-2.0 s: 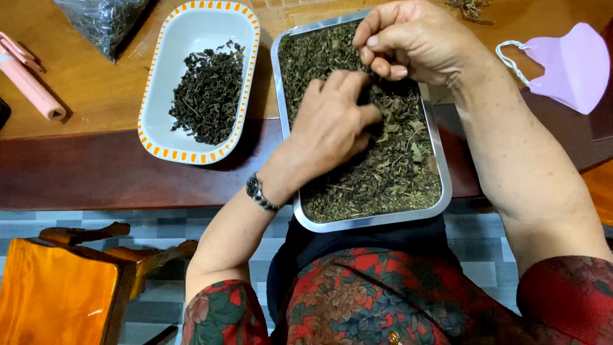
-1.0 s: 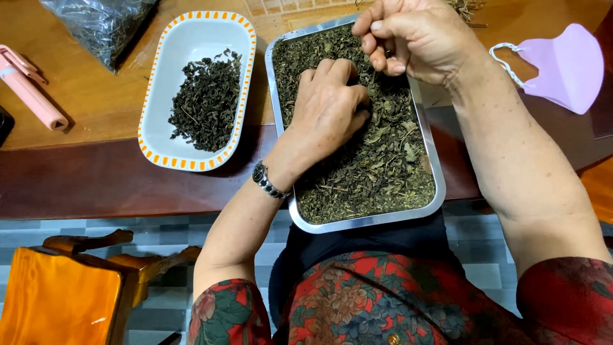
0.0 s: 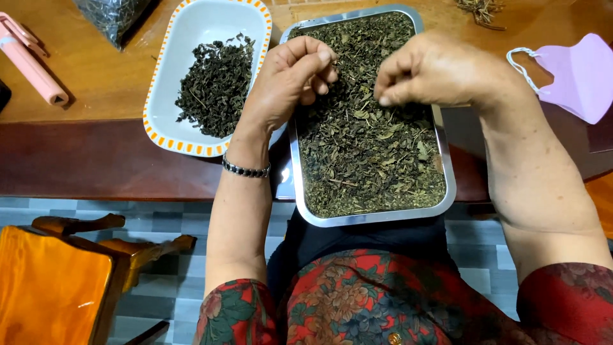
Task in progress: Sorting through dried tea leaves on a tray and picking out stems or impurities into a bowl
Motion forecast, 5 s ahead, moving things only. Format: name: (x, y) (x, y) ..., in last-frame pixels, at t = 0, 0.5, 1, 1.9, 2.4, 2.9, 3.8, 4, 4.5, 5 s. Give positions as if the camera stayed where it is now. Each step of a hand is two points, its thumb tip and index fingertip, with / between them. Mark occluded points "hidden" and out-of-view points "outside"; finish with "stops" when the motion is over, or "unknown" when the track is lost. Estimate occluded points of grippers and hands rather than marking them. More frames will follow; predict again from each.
left hand: (331, 54)/(331, 59) (333, 53)/(331, 57) (330, 50)/(330, 54) (326, 51)/(331, 51) (317, 44)/(326, 44) (315, 41)/(321, 42) (332, 67)/(331, 64) (335, 69)/(336, 66) (342, 83)/(339, 84) (384, 123)/(364, 111)
right hand: (384, 106)/(379, 103) (377, 120)/(362, 108) (381, 100)/(382, 97) (371, 97)/(366, 87) (370, 87)/(364, 69) (362, 97)/(367, 87) (360, 93)/(369, 84) (367, 75)/(366, 72) (384, 39)/(376, 52) (397, 34)/(381, 24)

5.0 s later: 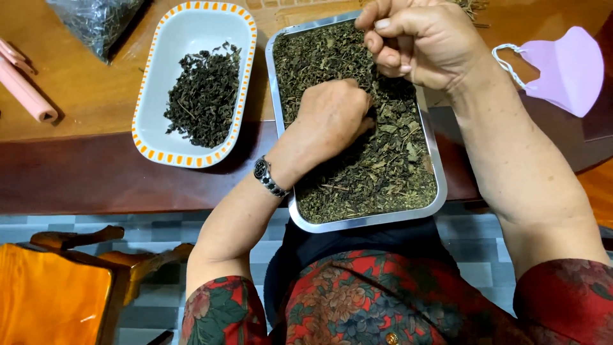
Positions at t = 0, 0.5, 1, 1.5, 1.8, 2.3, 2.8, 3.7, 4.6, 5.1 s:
left hand: (374, 123)/(354, 111) (353, 111)/(349, 118) (342, 85)/(322, 103) (324, 70)/(314, 82) (327, 73)/(314, 85) (327, 75)/(319, 85) (325, 76)/(323, 80) (363, 109)/(355, 100) (317, 54)/(320, 51) (347, 100)/(347, 107)
right hand: (379, 35)/(364, 26) (384, 23)/(374, 17) (388, 33)/(372, 26) (360, 114)/(357, 107) (349, 122)/(354, 111) (360, 106)/(360, 99) (353, 117)/(344, 108) (364, 58)/(362, 59) (397, 75)/(407, 85) (390, 81)/(407, 90)

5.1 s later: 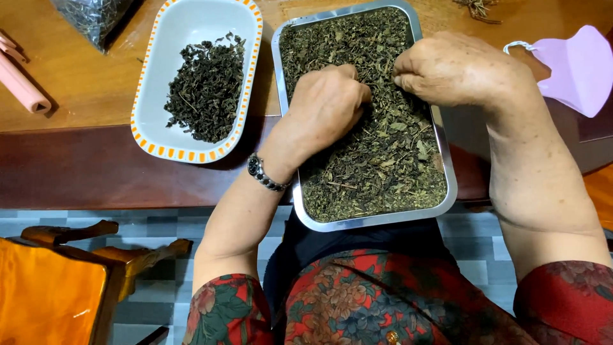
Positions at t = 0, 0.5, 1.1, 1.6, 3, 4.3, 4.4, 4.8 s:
left hand: (356, 98)/(355, 106) (344, 63)/(342, 65) (331, 50)/(326, 50) (326, 48)/(344, 37) (361, 105)/(355, 109) (348, 48)/(340, 51) (352, 52)/(344, 50) (328, 43)/(342, 24)
right hand: (402, 79)/(418, 89) (392, 102)/(387, 107) (387, 92)/(375, 96) (368, 97)/(374, 96) (380, 83)/(387, 87) (370, 43)/(371, 39) (372, 42)/(368, 38) (391, 31)/(377, 28)

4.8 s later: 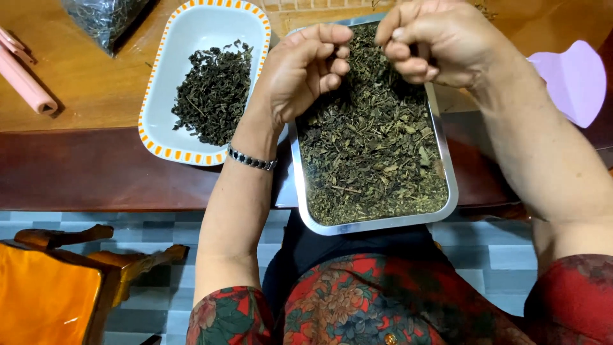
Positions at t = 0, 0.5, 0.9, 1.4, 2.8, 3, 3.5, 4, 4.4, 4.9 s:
left hand: (334, 54)/(347, 37) (325, 50)/(336, 30) (332, 48)/(341, 29) (331, 46)/(340, 30) (336, 47)/(344, 31) (337, 47)/(344, 32) (336, 45)/(344, 31) (363, 83)/(358, 74) (364, 89)/(357, 85) (351, 70)/(341, 73)
right hand: (393, 44)/(381, 41) (393, 70)/(395, 70) (375, 92)/(393, 102) (384, 107)/(382, 104) (379, 80)/(370, 67) (379, 77)/(383, 73) (386, 65)/(392, 65) (396, 51)/(395, 48) (404, 57)/(397, 46) (395, 42)/(398, 45)

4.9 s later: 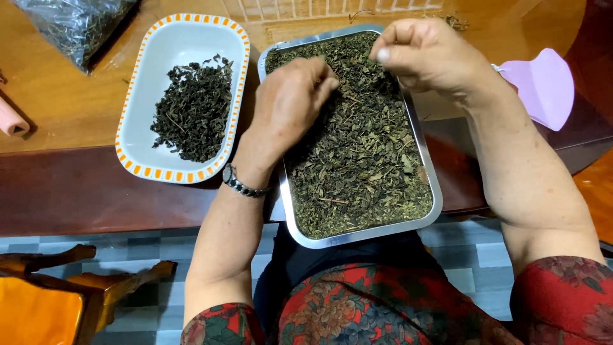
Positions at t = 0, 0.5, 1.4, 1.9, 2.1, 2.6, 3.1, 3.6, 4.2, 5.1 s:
left hand: (333, 81)/(324, 84) (331, 74)/(322, 81) (321, 67)/(317, 68) (310, 73)/(310, 62) (312, 75)/(311, 59) (317, 77)/(319, 61) (318, 75)/(320, 60) (317, 70)/(322, 55) (316, 67)/(321, 54) (239, 13)/(239, 21)
right hand: (374, 54)/(378, 57) (372, 96)/(366, 81) (374, 64)/(373, 70) (382, 50)/(388, 60) (376, 77)/(372, 73) (383, 85)/(368, 83) (369, 75)/(368, 73) (392, 54)/(386, 46) (378, 87)/(371, 83) (351, 76)/(353, 73)

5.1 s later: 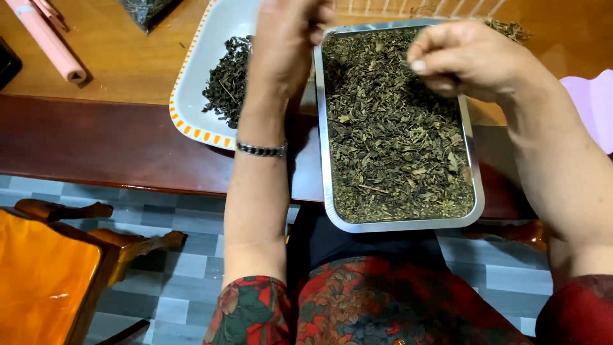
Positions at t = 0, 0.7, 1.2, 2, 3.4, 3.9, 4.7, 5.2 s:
left hand: outside outside outside/(293, 15) (318, 163)/(312, 144) (338, 113)/(346, 99) (377, 60)/(381, 47) (397, 74)/(389, 69) (379, 58)/(376, 58)
right hand: (413, 70)/(417, 67) (232, 34)/(229, 46) (361, 128)/(346, 94) (401, 75)/(395, 74) (417, 79)/(413, 73) (416, 85)/(419, 68) (454, 57)/(453, 48) (405, 109)/(401, 99)

